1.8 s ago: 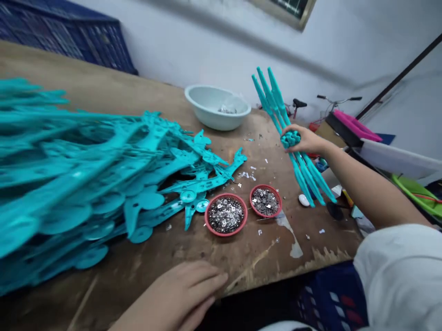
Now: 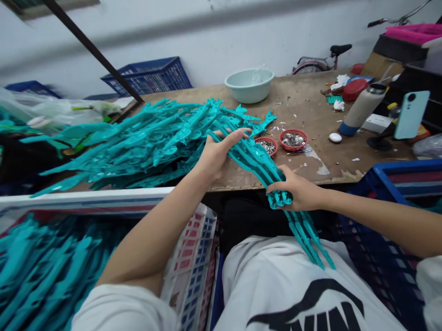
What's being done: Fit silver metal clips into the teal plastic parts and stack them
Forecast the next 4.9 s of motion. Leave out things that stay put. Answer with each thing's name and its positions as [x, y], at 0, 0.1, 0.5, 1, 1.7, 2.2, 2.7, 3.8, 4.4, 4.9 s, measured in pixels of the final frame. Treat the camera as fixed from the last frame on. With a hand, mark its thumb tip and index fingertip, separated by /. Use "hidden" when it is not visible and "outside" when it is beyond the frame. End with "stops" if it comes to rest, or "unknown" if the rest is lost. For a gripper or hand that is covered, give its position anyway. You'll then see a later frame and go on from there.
bundle of teal plastic parts: [278, 188] [276, 188] [274, 191] [276, 190] [278, 187] [278, 187] [279, 186] [275, 195] [276, 186] [285, 168]
left hand: [251, 127]/[244, 140] [253, 127]/[245, 140] [254, 127]/[245, 138] [247, 124]/[244, 126] [245, 127]/[245, 121] [246, 127]/[245, 129] [243, 129]/[241, 127] [250, 133]/[248, 140] [256, 135]/[247, 128] [259, 138]/[244, 115]
right hand: [277, 207]/[261, 194] [277, 212]/[261, 194] [272, 212]/[261, 195] [285, 223]/[264, 181] [289, 215]/[265, 176] [285, 211]/[265, 175] [282, 207]/[265, 174] [273, 215]/[260, 198] [274, 205]/[263, 192] [275, 188]/[267, 165]

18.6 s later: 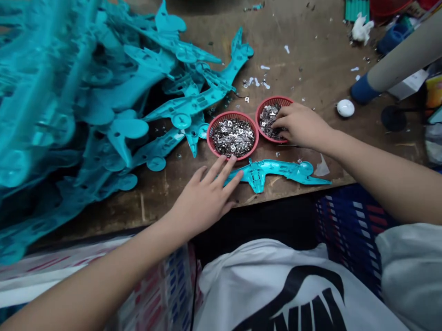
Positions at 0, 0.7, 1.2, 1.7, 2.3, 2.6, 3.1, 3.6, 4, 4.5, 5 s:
long curved teal plastic part: [257, 173] [259, 170] [252, 167] [252, 167] [249, 169] [247, 169] [246, 169] [246, 169] [246, 169] [231, 175] [229, 173]
small silver metal clip: hidden hidden hidden hidden hidden hidden hidden hidden hidden [266, 128] [258, 162]
left hand: [230, 199]/[241, 174] [242, 199]/[259, 180] [237, 197]/[252, 180] [236, 198]/[252, 179] [234, 198]/[250, 180] [232, 198]/[248, 181] [231, 199]/[245, 182] [231, 199]/[245, 181] [229, 199]/[244, 181] [233, 178]/[241, 159] [232, 165]/[236, 148]
right hand: [277, 131]/[267, 130] [276, 113]/[268, 109] [279, 111]/[268, 109] unknown

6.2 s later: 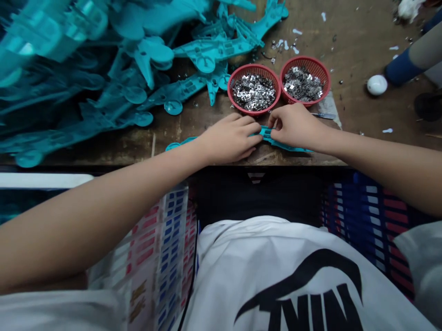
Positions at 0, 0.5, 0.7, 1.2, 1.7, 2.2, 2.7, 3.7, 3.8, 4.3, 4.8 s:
long curved teal plastic part: [242, 138] [239, 143] [235, 149] [235, 150] [235, 150] [235, 149] [235, 150] [239, 149] stops
small silver metal clip: [269, 131] [265, 140] hidden hidden hidden hidden hidden hidden hidden hidden hidden
small silver metal clip: hidden hidden hidden hidden hidden hidden [230, 90] [259, 118] [261, 119] [267, 137] hidden
left hand: [253, 146]/[258, 145] [247, 132]/[258, 118] [240, 126]/[249, 109] [229, 117]/[245, 114] [229, 110]/[242, 107] [227, 115]/[243, 112] [228, 94]/[232, 94] [258, 125]/[254, 117] [259, 130]/[255, 121] [253, 154]/[251, 154] [253, 151]/[254, 153]
right hand: [268, 132]/[265, 132] [269, 140]/[265, 146] [269, 146]/[265, 152] [269, 148]/[265, 152] [268, 151]/[264, 153] [267, 154]/[262, 154] [260, 135]/[263, 143] [258, 122]/[252, 127] [262, 122]/[252, 127] [272, 135]/[265, 142] [260, 140]/[257, 145]

